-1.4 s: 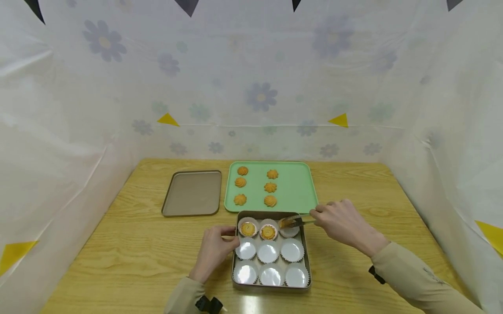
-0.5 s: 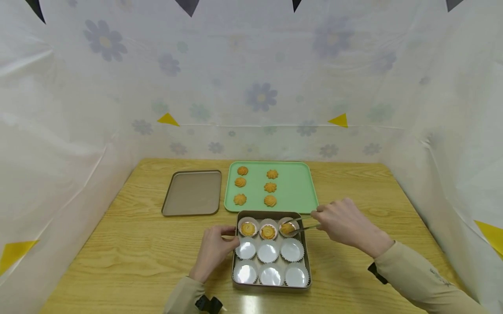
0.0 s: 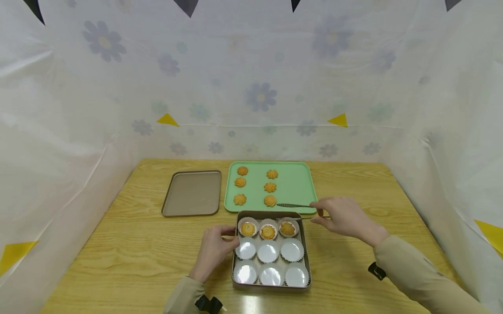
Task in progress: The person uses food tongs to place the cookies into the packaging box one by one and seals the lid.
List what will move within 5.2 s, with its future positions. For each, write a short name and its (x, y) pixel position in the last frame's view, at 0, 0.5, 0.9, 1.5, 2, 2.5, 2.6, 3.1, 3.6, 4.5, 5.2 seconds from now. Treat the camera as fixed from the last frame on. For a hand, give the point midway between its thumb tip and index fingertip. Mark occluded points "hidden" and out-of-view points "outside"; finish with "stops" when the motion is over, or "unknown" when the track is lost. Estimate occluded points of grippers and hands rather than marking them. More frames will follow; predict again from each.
metal food tongs: (300, 212) (302, 201) (293, 199) (288, 200) (286, 200) (285, 200) (285, 200) (287, 199) (285, 197) (276, 218) (267, 235)
golden flower-shaped cookie: (270, 201) (270, 201) (270, 201) (270, 201) (270, 201) (270, 199) (270, 200) (270, 197) (269, 193) (256, 220) (250, 241)
right hand: (314, 216) (311, 211) (301, 208) (296, 209) (294, 209) (295, 208) (295, 208) (294, 207) (294, 202) (287, 219) (280, 237)

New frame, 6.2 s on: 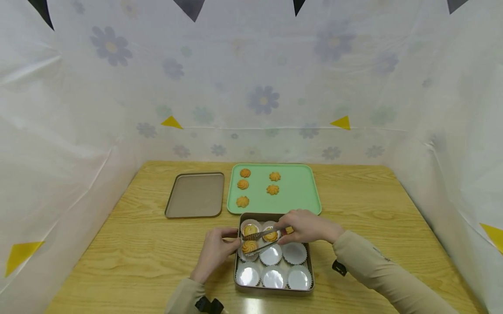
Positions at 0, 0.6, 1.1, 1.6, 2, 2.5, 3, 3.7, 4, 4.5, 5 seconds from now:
metal food tongs: (267, 239) (267, 239) (267, 239) (269, 229) (284, 204) (290, 194) (287, 192) stops
right hand: (279, 241) (278, 240) (279, 241) (284, 231) (293, 208) (302, 202) (296, 200) (294, 198) (294, 199) (293, 194) (295, 194)

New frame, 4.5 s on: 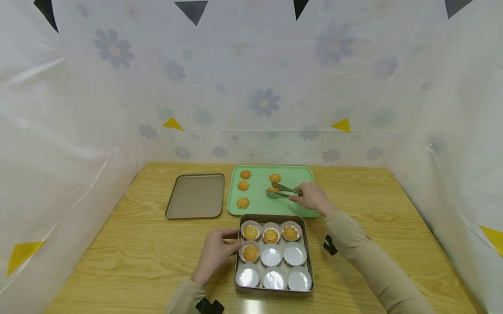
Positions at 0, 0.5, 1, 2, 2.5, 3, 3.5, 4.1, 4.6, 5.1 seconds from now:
metal food tongs: (286, 192) (288, 190) (291, 194) (295, 221) (292, 235) (292, 243) (290, 246) stops
golden flower-shaped cookie: (273, 190) (273, 188) (273, 190) (274, 217) (273, 236) (273, 247) (272, 251) (271, 252) stops
right hand: (294, 195) (295, 195) (299, 198) (309, 230) (308, 240) (306, 244) (303, 247) stops

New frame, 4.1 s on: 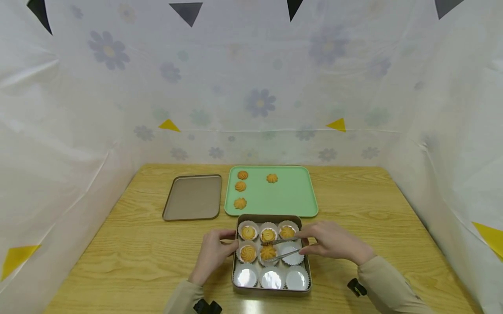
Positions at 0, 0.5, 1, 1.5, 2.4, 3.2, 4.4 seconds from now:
metal food tongs: (286, 247) (286, 246) (286, 246) (286, 245) (297, 214) (297, 190) (286, 180)
right hand: (299, 249) (303, 250) (300, 249) (299, 248) (307, 220) (305, 198) (292, 185)

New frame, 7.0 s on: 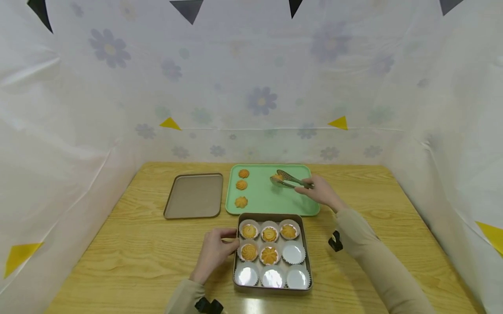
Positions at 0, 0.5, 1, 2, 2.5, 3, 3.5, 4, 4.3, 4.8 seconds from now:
metal food tongs: (292, 181) (296, 187) (300, 195) (314, 216) (313, 225) (312, 231) (308, 238) (305, 241) stops
golden flower-shaped cookie: (277, 178) (280, 182) (283, 189) (293, 216) (292, 228) (293, 236) (293, 246) (292, 249) stops
right hand: (302, 193) (305, 192) (310, 200) (326, 218) (325, 226) (325, 233) (320, 238) (317, 240) stops

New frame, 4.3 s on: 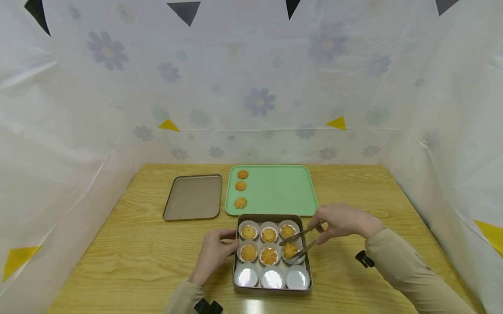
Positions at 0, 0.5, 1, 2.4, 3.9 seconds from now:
metal food tongs: (303, 242) (302, 242) (302, 242) (299, 236) (277, 202)
right hand: (314, 240) (314, 240) (313, 240) (310, 234) (284, 204)

